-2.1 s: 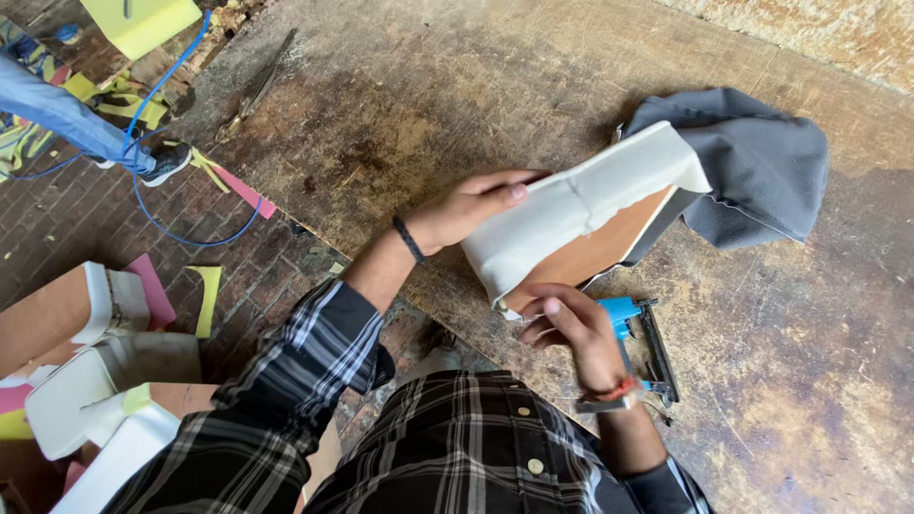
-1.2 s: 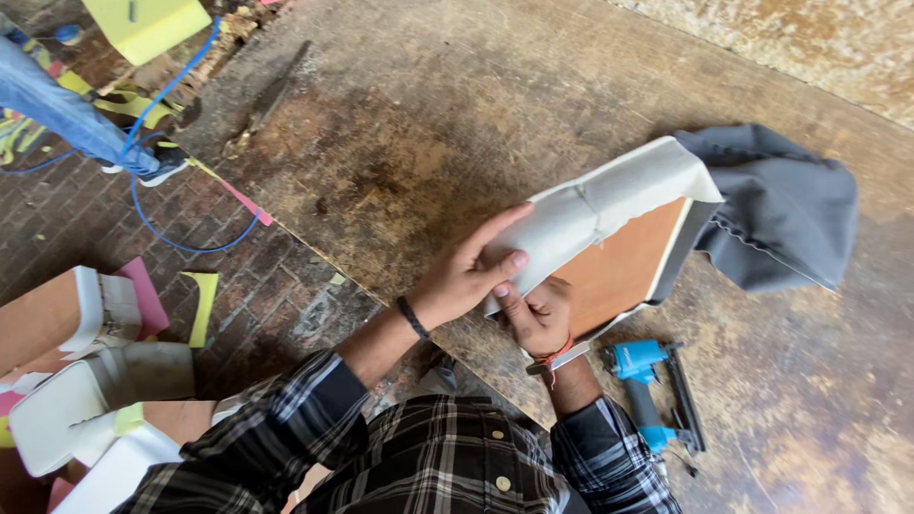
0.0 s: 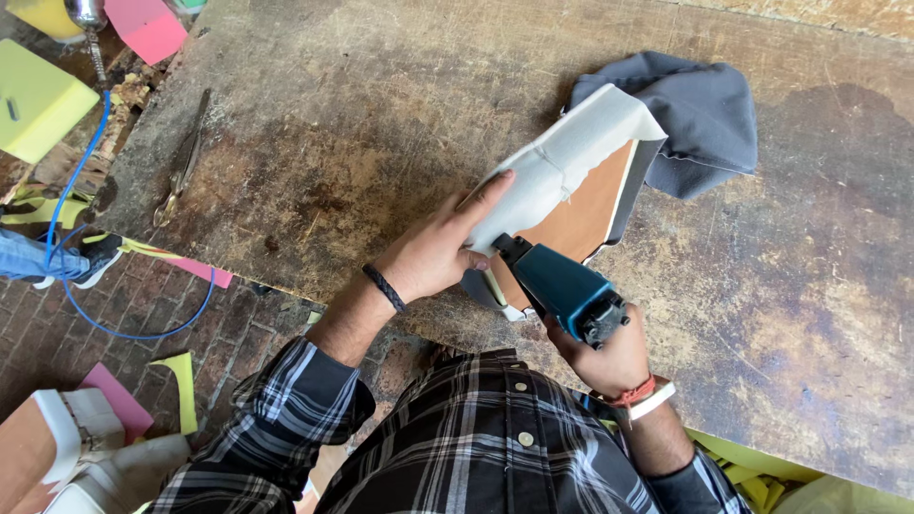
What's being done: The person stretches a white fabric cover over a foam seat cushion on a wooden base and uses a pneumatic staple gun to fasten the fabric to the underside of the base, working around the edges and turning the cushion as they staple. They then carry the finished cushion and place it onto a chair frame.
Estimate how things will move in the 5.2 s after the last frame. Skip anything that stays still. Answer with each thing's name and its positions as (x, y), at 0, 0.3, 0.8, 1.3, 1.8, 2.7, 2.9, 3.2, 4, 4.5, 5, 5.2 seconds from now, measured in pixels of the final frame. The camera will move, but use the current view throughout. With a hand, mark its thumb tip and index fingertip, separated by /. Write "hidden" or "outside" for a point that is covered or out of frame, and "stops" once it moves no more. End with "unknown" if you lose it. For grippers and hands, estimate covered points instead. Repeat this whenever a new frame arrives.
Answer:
white fabric-covered cushion with wooden base: (567, 200) (565, 203) (561, 206) (568, 209) (555, 210) (519, 257) (518, 252) (522, 246) (525, 244) (517, 245) (518, 238) (541, 239)
blue pneumatic staple gun: (564, 293) (589, 282) (585, 272) (575, 280) (636, 285) (692, 347) stops
left hand: (488, 264)/(515, 172) (511, 202)/(536, 145) (525, 218)/(552, 138) (501, 284)/(553, 152) (502, 258)/(483, 147) (488, 270)/(484, 254) (492, 262)/(487, 252) (515, 265)/(508, 260) (471, 205)/(481, 196) (470, 217)/(470, 189) (447, 190)/(468, 166) (451, 173)/(485, 151)
right hand: (551, 323)/(556, 305) (570, 312)/(580, 286) (568, 304)/(580, 287) (558, 310)/(566, 280) (614, 303)/(641, 291) (564, 286)/(574, 273) (558, 275)/(565, 269) (561, 270)/(571, 266) (582, 266)/(612, 233) (573, 266)/(574, 246) (524, 277)/(557, 210) (521, 261)/(552, 203)

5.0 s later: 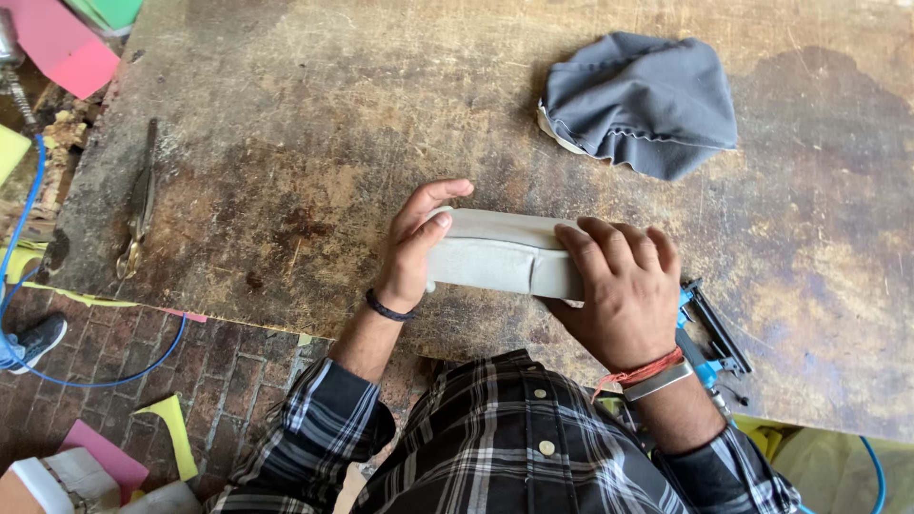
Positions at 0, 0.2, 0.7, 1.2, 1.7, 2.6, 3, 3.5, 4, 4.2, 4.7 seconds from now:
white fabric-covered cushion with wooden base: (526, 254) (549, 252) (550, 208) (530, 228) (513, 233) (537, 236) (550, 231) (555, 234) (557, 241) (557, 242) (569, 232)
blue pneumatic staple gun: (706, 336) (706, 336) (706, 336) (706, 336) (706, 336) (706, 336) (706, 336) (669, 299) (737, 233) (708, 232) (634, 302)
left hand: (444, 212)/(461, 182) (448, 197)/(477, 165) (425, 225)/(406, 155) (534, 265)/(486, 176) (559, 141)/(540, 105) (591, 144)/(585, 97) (598, 154)/(604, 100) (601, 162)/(604, 93) (598, 186)/(612, 102) (599, 192)/(617, 101) (540, 223)/(547, 173)
right hand: (537, 293)/(565, 224) (530, 276)/(556, 213) (678, 228)/(673, 215) (641, 156)/(573, 188) (594, 156)/(577, 184) (613, 133)/(594, 158) (590, 243)/(595, 252) (646, 321)/(677, 291) (661, 242)/(657, 220) (648, 246)/(644, 232) (574, 312)/(582, 273)

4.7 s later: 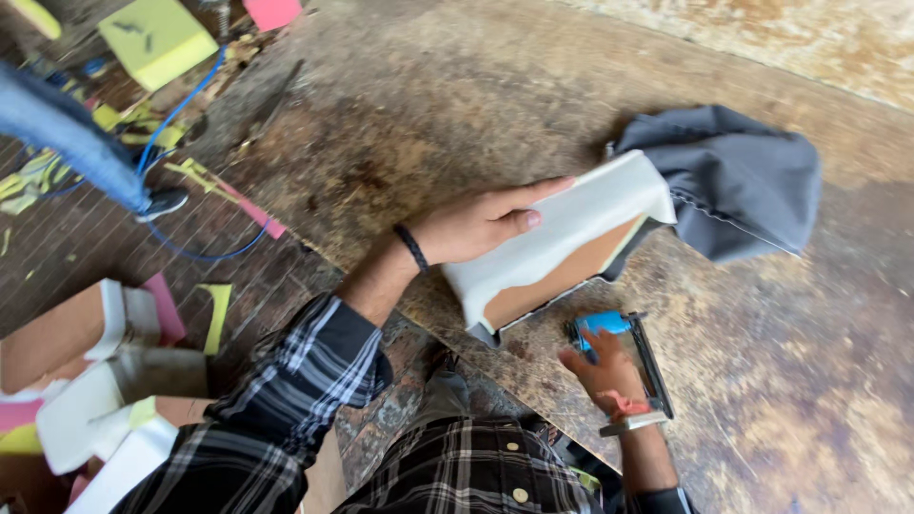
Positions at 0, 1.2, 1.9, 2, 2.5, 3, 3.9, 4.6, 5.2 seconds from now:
white fabric-covered cushion with wooden base: (560, 246) (533, 205) (534, 215) (534, 216) (535, 222) (538, 223) (535, 231) (569, 254) (564, 249)
blue pneumatic staple gun: (617, 354) (606, 351) (606, 351) (606, 351) (615, 357) (574, 341) (639, 352) (631, 345) (631, 345)
left hand: (534, 225)/(561, 186) (471, 173)/(495, 179) (472, 242)/(473, 194) (472, 240)/(471, 182) (471, 241)/(472, 171) (476, 262)/(476, 178) (507, 307)/(480, 204) (565, 261)/(557, 186) (528, 230)/(558, 173)
right hand: (561, 345)/(587, 314) (447, 250)/(455, 274) (456, 266)/(460, 283) (457, 276)/(464, 292) (588, 377)/(621, 347) (558, 365)/(566, 346) (598, 351)/(644, 328) (640, 231)/(608, 222) (642, 239)/(606, 242)

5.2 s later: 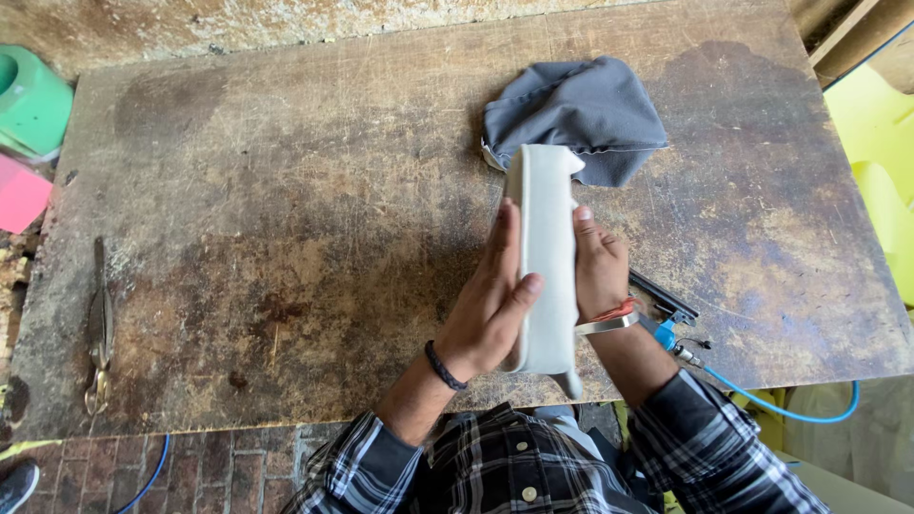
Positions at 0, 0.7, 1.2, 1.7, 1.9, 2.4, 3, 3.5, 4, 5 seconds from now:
white fabric-covered cushion with wooden base: (543, 264) (485, 251) (479, 254) (491, 258) (496, 258) (493, 262) (496, 255) (484, 264) (456, 276) (426, 277)
blue pneumatic staple gun: (660, 313) (660, 313) (626, 299) (600, 271) (606, 233) (594, 255) (571, 314) (578, 299) (631, 315) (644, 322)
left hand: (525, 277)/(500, 207) (485, 223)/(469, 164) (464, 214)/(453, 154) (486, 220)/(479, 159) (493, 223)/(486, 160) (494, 235)/(488, 166) (491, 227)/(488, 164) (468, 237)/(431, 167) (448, 315)/(402, 262) (366, 369)/(364, 345)
right hand: (587, 212)/(557, 231) (496, 207)/(471, 229) (580, 327)/(614, 274) (581, 277)/(582, 270) (578, 240)/(574, 223) (568, 264)/(565, 232) (549, 332)/(549, 301) (561, 314)/(570, 294) (594, 298)/(602, 275) (511, 361)/(519, 336)

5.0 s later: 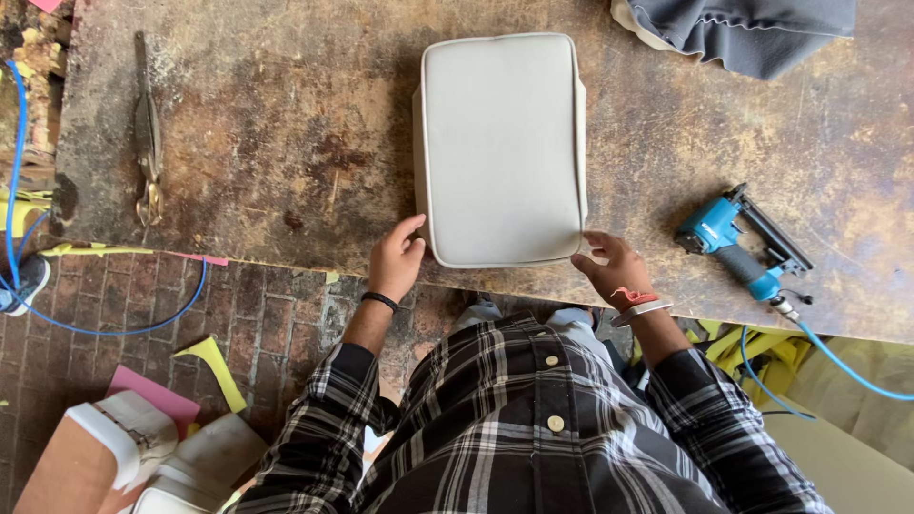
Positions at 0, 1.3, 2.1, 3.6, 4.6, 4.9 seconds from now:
white fabric-covered cushion with wooden base: (501, 151) (576, 159) (508, 146) (497, 136) stops
blue pneumatic staple gun: (743, 246) (743, 246) (743, 246) (743, 246) (591, 160) (578, 155)
left hand: (421, 238)/(421, 213) (517, 206)/(517, 179) (493, 111)/(489, 90) (491, 129)/(499, 90) (502, 158)/(509, 89) (493, 155)/(508, 90)
right hand: (573, 259)/(585, 236) (543, 232)/(598, 209) (551, 106)/(533, 134) (525, 152)/(531, 167) (562, 182)/(560, 152) (548, 172)/(546, 157)

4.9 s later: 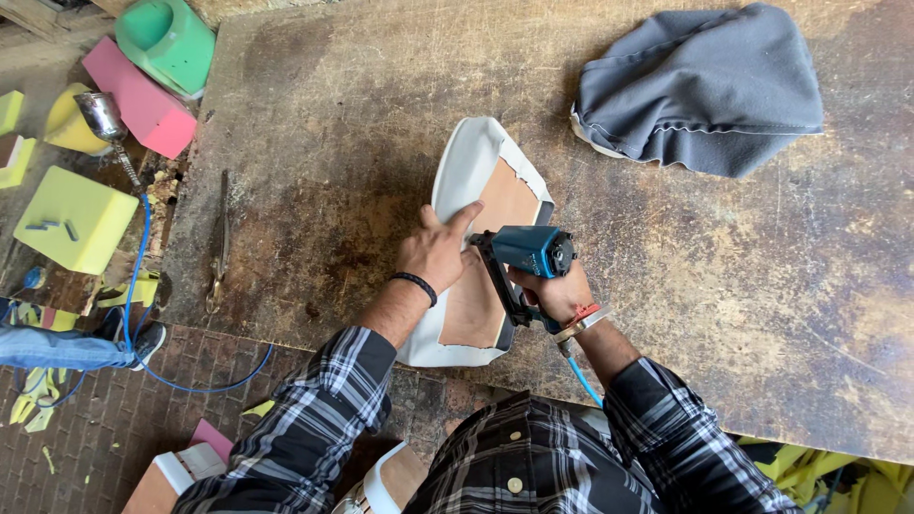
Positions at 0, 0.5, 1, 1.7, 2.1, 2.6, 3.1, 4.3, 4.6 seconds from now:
white fabric-covered cushion with wooden base: (468, 246) (498, 300) (498, 311) (495, 304) (486, 296) (486, 290) (486, 289) (489, 283) (481, 285)
blue pneumatic staple gun: (523, 264) (670, 302) (671, 308) (671, 308) (671, 308) (671, 308) (671, 308) (622, 269) (594, 226)
left hand: (468, 257)/(477, 204) (510, 321)/(494, 247) (517, 245)/(506, 208) (492, 239)/(496, 207) (542, 187)/(534, 152) (532, 186)/(519, 153) (525, 186)/(514, 148) (524, 189)/(509, 151) (518, 198)/(508, 153)
right hand: (513, 274)/(514, 258) (616, 309)/(655, 272) (585, 209)/(557, 215) (588, 204)/(557, 213) (561, 189)/(533, 190) (541, 179)/(527, 182) (524, 188)/(516, 192) (597, 295)/(624, 264) (566, 226)/(568, 223)

